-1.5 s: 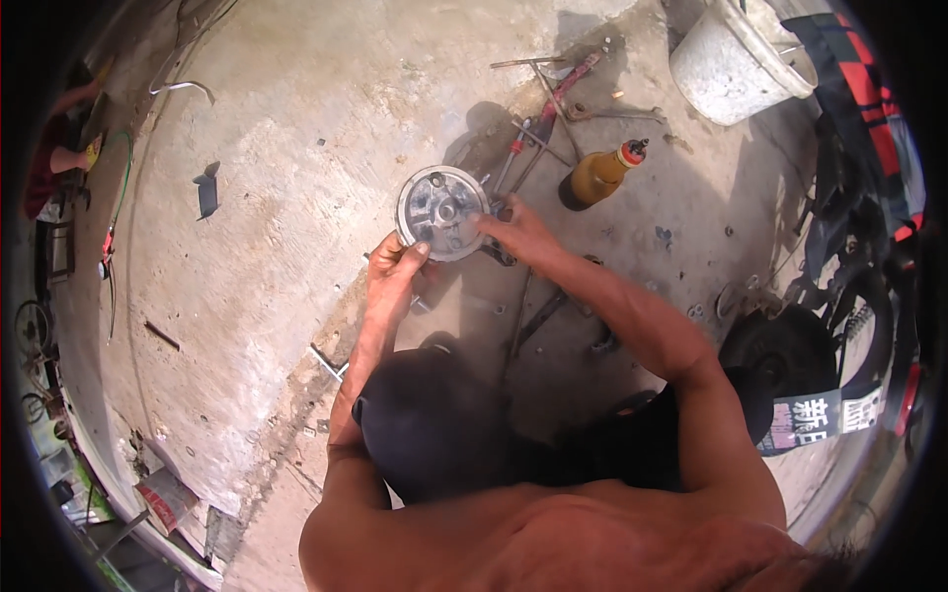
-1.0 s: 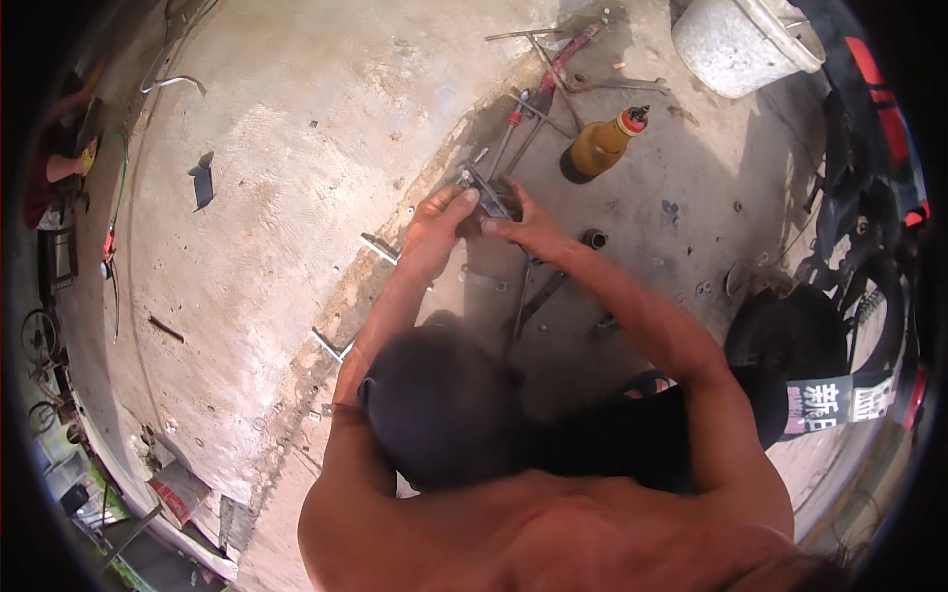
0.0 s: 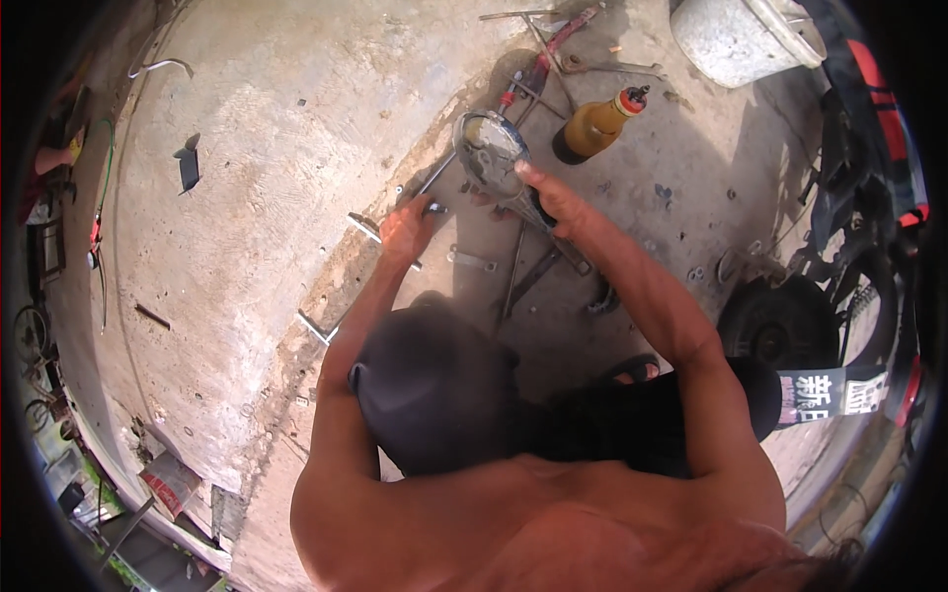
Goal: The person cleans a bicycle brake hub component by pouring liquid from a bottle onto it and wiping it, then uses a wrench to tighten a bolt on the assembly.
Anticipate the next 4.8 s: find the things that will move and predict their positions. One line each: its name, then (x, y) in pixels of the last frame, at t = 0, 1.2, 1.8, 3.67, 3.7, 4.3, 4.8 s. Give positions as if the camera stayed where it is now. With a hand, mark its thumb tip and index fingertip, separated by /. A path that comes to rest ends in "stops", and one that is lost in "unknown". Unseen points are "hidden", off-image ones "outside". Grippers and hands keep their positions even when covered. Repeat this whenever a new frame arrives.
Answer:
round metal brake backing plate: (492, 152) (466, 164) (464, 168) (454, 191) (458, 186) (455, 178) (450, 196)
small metal brake cam with lever: (437, 209) (433, 164) (431, 169) hidden hidden hidden hidden
left hand: (430, 216)/(427, 197) (420, 169)/(421, 171) (425, 169)/(429, 173) (421, 168)/(437, 162) (429, 173)/(439, 166) (422, 176)/(428, 170) (416, 181)/(428, 177)
right hand: (513, 164)/(481, 164) (493, 211)/(463, 165) (482, 217)/(460, 171) (469, 247)/(465, 157) (469, 245)/(467, 156) (464, 238)/(464, 164) (463, 250)/(458, 166)

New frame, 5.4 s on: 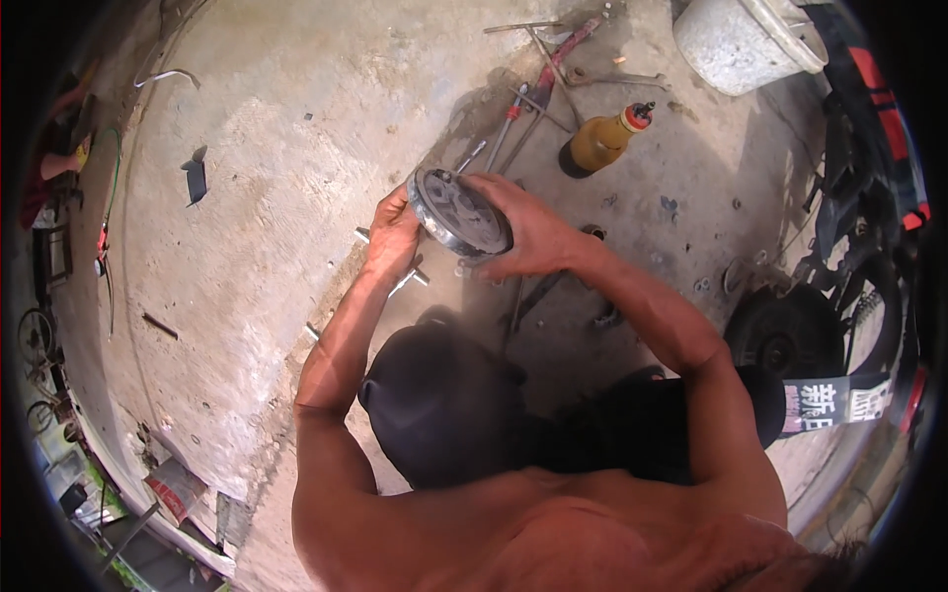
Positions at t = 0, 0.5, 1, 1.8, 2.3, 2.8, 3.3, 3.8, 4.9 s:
round metal brake backing plate: (459, 213) (453, 215) (451, 212) (460, 203) (459, 205) (455, 214) (449, 221) (459, 209) (467, 184)
right hand: (475, 267)/(467, 184) (471, 273)/(466, 180) (477, 271)/(461, 179) (475, 267)/(463, 188) (473, 264)/(468, 185) (475, 275)/(470, 178) (474, 279)/(465, 182) (472, 261)/(466, 195) (484, 193)/(459, 210)

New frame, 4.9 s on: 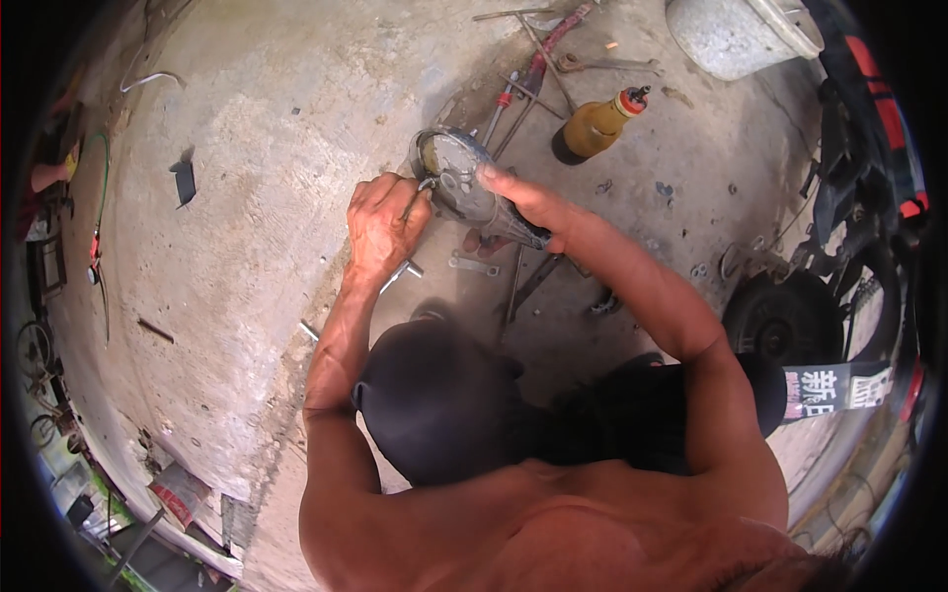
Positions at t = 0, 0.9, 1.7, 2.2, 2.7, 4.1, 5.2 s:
round metal brake backing plate: (458, 173) (463, 178) (462, 180) (460, 178) (463, 180) (494, 212) (690, 217)
small metal brake cam with lever: (419, 192) (420, 189) (420, 196) (421, 193) (424, 194) hidden (527, 233)
left hand: (423, 194)/(419, 191) (403, 194)/(408, 210) (421, 198)/(414, 202) (419, 192)/(421, 189) (425, 190)/(431, 187) (469, 242)/(482, 228) (532, 254)/(532, 235)
right hand: (476, 183)/(451, 201) (480, 218)/(460, 189) (485, 214)/(457, 205) (479, 215)/(456, 200) (481, 222)/(461, 198) (529, 243)/(517, 164) (698, 233)/(682, 211)

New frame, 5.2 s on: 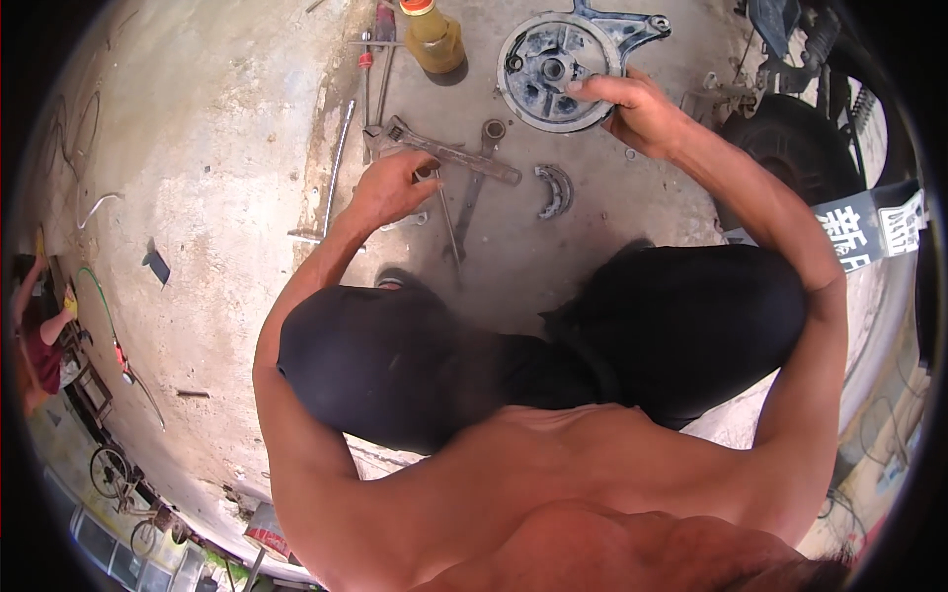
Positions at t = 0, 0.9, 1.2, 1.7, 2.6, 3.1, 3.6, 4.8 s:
round metal brake backing plate: (557, 71) (583, 102) (592, 103) (584, 85) (530, 72) (555, 69) (591, 77) hidden
small metal brake cam with lever: (425, 172) (427, 120) (517, 105) (551, 97) (605, 87) (596, 93) (605, 97) hidden
small flat silver ring wrench: (406, 221) hidden hidden hidden hidden hidden hidden (562, 28)
left hand: (436, 190)/(434, 171) (440, 144)/(450, 125) (560, 125)/(533, 81) (595, 143)/(577, 57) (477, 86)/(523, 61) (538, 93)/(546, 52) (595, 139)/(577, 30) (523, 18)/(525, 15)
right hand: (572, 84)/(549, 70) (599, 113)/(575, 99) (608, 121)/(585, 99) (577, 91)/(574, 108) (602, 101)/(605, 95) (599, 106)/(597, 86) (582, 83)/(574, 84) unknown

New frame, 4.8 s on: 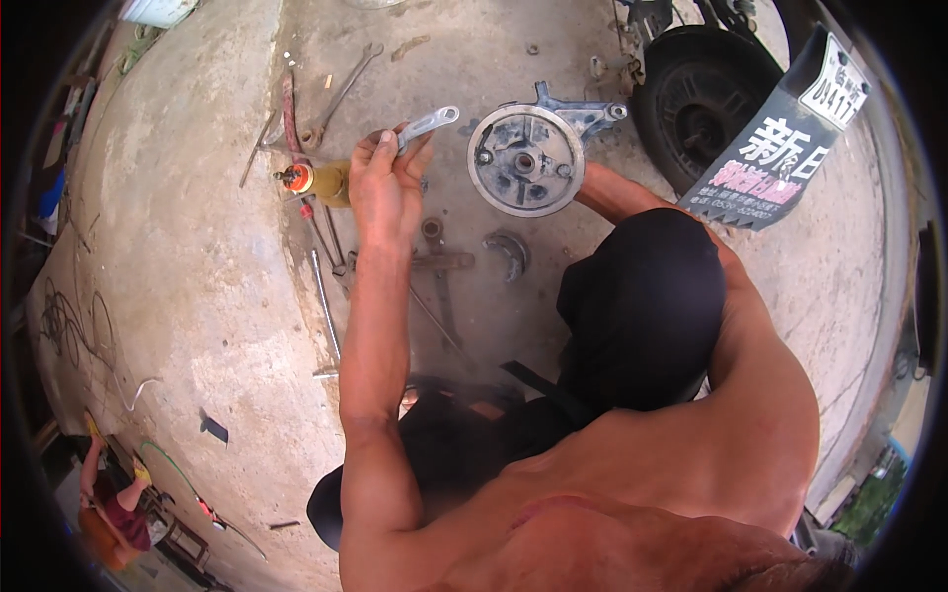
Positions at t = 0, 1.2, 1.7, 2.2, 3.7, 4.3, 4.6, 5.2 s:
small flat silver ring wrench: (425, 126) (472, 173) (495, 181) (511, 155) (470, 161) stops
left hand: (390, 136)/(391, 131) (467, 174)/(463, 176) (493, 177)/(496, 165) (510, 158)/(511, 162) (458, 158)/(467, 141) (469, 168)/(473, 149) (460, 170)/(465, 160) (465, 163)/(464, 164)

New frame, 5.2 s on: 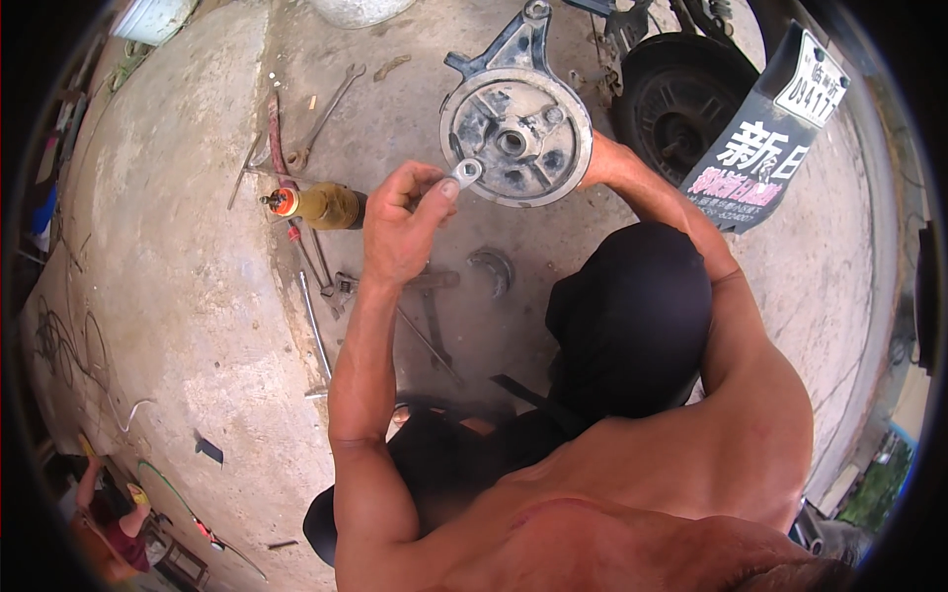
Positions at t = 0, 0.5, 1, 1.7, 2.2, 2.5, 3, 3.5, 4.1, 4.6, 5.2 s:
round metal brake backing plate: (514, 138) (514, 137) (516, 141) (509, 130) (504, 127) (504, 130) (505, 137) (507, 144) (514, 144) (495, 139) (504, 142)
small flat silver ring wrench: (456, 182) (463, 178) (462, 169) (452, 167) (451, 170) (454, 169) (451, 178) (456, 178) (460, 177) (440, 168) (449, 166)
left hand: (446, 182)/(446, 184) (453, 176)/(457, 186) (452, 170)/(462, 170) (442, 169)/(447, 175) (447, 177)/(448, 191) (450, 172)/(461, 194) (443, 179)/(444, 202) (451, 180)/(467, 200) (455, 180)/(464, 199) (436, 168)/(454, 181) (444, 167)/(455, 186)
right hand: (529, 190)/(502, 137) (525, 189)/(501, 145) (505, 191)/(485, 147) (504, 186)/(483, 142) (506, 186)/(480, 136) (499, 185)/(479, 142) (504, 190)/(481, 148) (500, 194)/(479, 150) (503, 192)/(480, 153) (501, 193)/(478, 158) (536, 206)/(479, 171)

